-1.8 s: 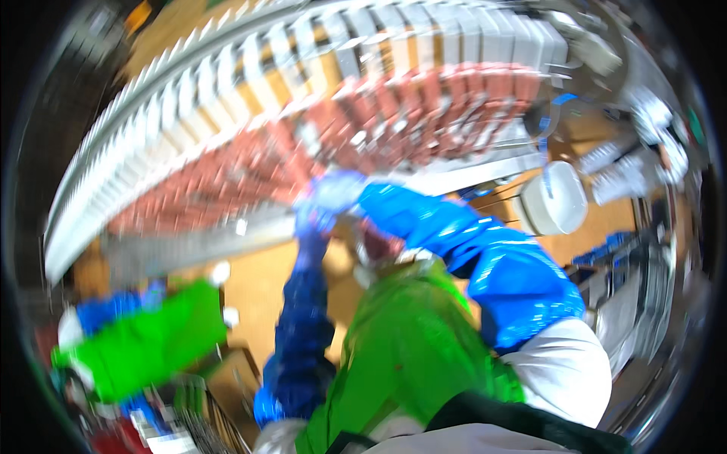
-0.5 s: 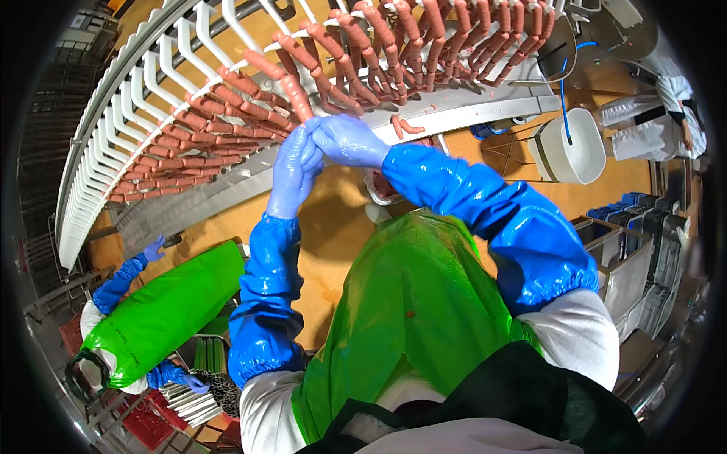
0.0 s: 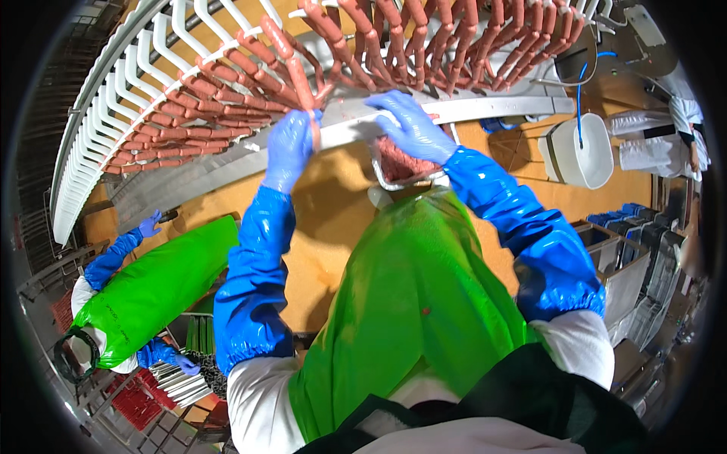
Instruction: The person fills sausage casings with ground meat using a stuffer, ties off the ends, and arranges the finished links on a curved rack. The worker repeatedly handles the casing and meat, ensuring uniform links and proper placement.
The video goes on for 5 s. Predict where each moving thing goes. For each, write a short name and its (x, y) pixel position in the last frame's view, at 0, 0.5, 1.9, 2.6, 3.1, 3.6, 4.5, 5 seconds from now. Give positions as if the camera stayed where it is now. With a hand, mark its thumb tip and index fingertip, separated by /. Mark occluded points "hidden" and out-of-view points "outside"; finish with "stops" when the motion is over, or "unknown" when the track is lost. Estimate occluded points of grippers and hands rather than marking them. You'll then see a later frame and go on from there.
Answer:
first chain of pink sausage links: (301, 85) (306, 73) (310, 86) (312, 101) (302, 99) (338, 70) (395, 47) (395, 47)
thin blue hose: (580, 91) (580, 91) (580, 91) (580, 91) (580, 91) (580, 91) (550, 62) (542, 35)
left hand: (313, 127)/(313, 117) (312, 119)/(316, 135) (316, 106)/(326, 122) (335, 164)/(333, 177) (312, 184)/(317, 193) (319, 161)/(323, 163) (513, 143)/(515, 146) (541, 140)/(538, 149)
right hand: (383, 124)/(371, 116) (315, 121)/(310, 114) (472, 147)/(468, 149) (445, 134)/(443, 131) (392, 105)/(394, 104) (423, 182)/(422, 180) (554, 143)/(551, 137) (598, 69)/(598, 70)

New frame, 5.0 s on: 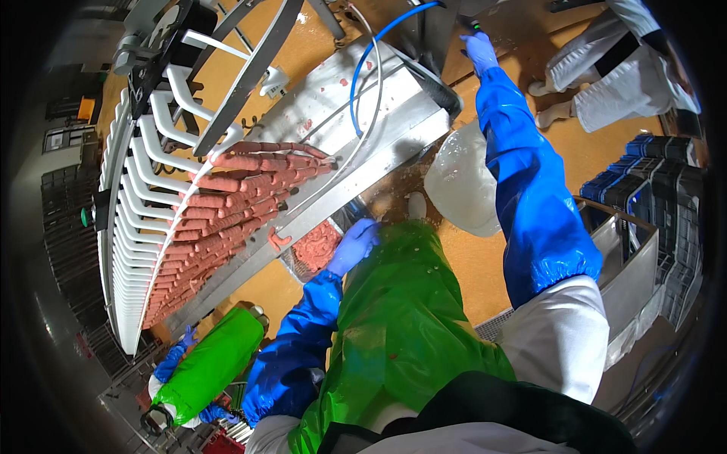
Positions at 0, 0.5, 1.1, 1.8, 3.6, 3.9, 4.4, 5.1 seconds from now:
first chain of pink sausage links: (222, 216) (222, 216) (219, 232) (214, 245) (202, 258) (201, 262) (196, 258) (196, 267)
thin blue hose: (363, 57) (374, 45) (437, 87) (406, 111) stops
left hand: (374, 226)/(379, 233) (333, 261)/(337, 263) (270, 158)/(252, 148) (267, 167)/(282, 157) (268, 194)/(280, 187) (297, 220)/(308, 209) (248, 204)/(253, 204) (264, 247)/(268, 244)
right hand: (465, 35)/(473, 31) (381, 27)/(373, 31) (454, 141)/(459, 135) (306, 199)/(312, 196) (313, 206)/(309, 206) (287, 217)/(284, 208) (263, 221)/(260, 205) (239, 264)/(247, 254)

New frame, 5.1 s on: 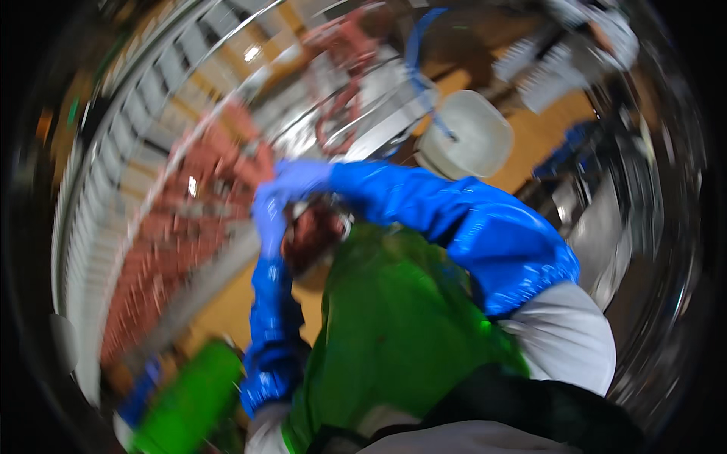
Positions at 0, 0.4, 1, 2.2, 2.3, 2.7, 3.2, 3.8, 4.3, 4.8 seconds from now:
first chain of pink sausage links: (187, 227) (145, 295) (153, 300) (144, 273) stops
second chain of pink sausage links: (346, 74) (346, 74) (346, 74) (346, 74) (301, 86) (288, 103) (292, 104) (290, 127) (299, 109) (294, 100)
left hand: (283, 195)/(285, 194) (267, 232)/(266, 225) (294, 187)/(300, 182) (278, 177)/(255, 157) (247, 137)/(225, 125) (238, 162)/(245, 165) (236, 148)/(244, 142) (238, 185)/(241, 177) (222, 199)/(227, 202) (178, 222)/(180, 228)
right hand: (263, 200)/(268, 195) (258, 201)/(274, 209) (289, 163)/(282, 177) (278, 143)/(276, 126) (262, 147)/(259, 129) (279, 186)/(277, 201) (279, 193)/(284, 188) outside unknown

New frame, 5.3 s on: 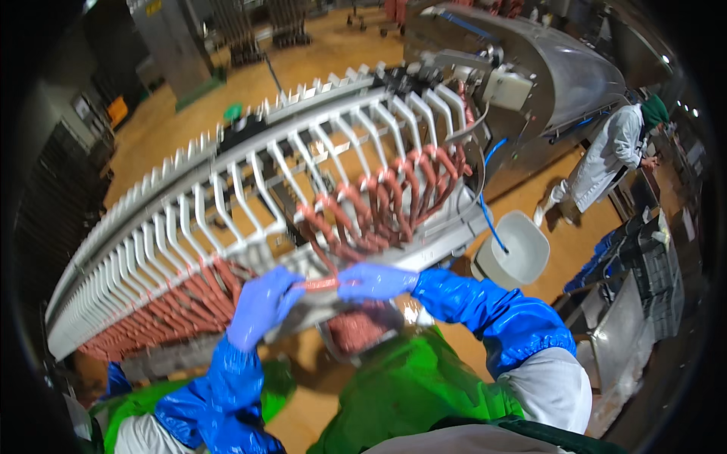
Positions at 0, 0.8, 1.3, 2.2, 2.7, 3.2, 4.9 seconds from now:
second chain of pink sausage links: (381, 210) (338, 229) (337, 247) (357, 238) (320, 262) (322, 252) (300, 246)
left hand: (299, 296)/(295, 290) (293, 230)/(284, 219) (266, 325)/(266, 324) (316, 378)/(320, 383) (281, 314)/(281, 311) (284, 327)/(282, 321) (254, 261)/(258, 265)
right hand: (339, 298)/(344, 299) (324, 278)/(320, 291) (260, 298)/(278, 304) (292, 269)/(298, 268) (282, 295)/(285, 297) (276, 308)/(275, 305) (401, 62)/(396, 58)

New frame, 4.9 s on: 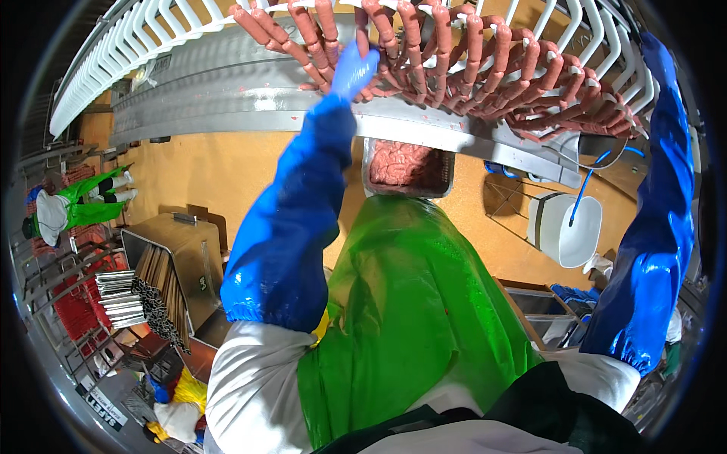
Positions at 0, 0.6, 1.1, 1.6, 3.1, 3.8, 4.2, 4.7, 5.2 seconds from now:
second chain of pink sausage links: (443, 66) (401, 77) (428, 61) (416, 62) (320, 65) (354, 54) (351, 58) (359, 55) (361, 54)
left hand: (370, 48)/(368, 55) (364, 176)/(364, 178) (317, 88)/(316, 71) (263, 114)/(278, 107) (214, 109)/(225, 101) (193, 135)/(199, 132) (184, 104)/(194, 107) (199, 107)/(209, 103) (227, 124)/(231, 129)
right hand: (636, 32)/(631, 23) (393, 171)/(385, 158) (508, 41)/(505, 28) outside (209, 110)/(221, 123) (191, 125)/(190, 120) (185, 114)/(190, 108) (202, 105)/(207, 98) (221, 95)/(230, 91)

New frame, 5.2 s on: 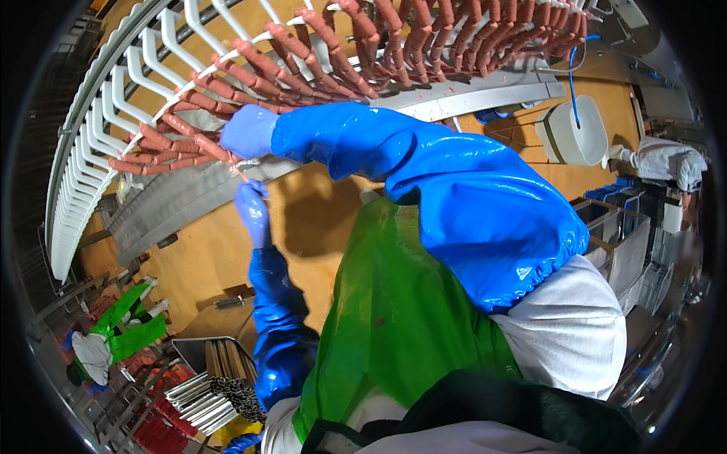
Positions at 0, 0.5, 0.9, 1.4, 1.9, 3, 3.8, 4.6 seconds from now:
second chain of pink sausage links: (352, 57) (388, 48) (425, 35) (397, 52) (378, 65) (377, 75) (396, 49) (378, 54)
left hand: (249, 177)/(255, 180) (424, 124)/(422, 110) (454, 22)/outside (399, 7)/(397, 5) (436, 121)/(440, 126) (438, 155)/(427, 147) (409, 111)/(429, 93) (394, 101)/(401, 101)
right hand: (235, 145)/(241, 140) (440, 104)/(443, 102) outside outside outside (480, 153)/(464, 146) unknown

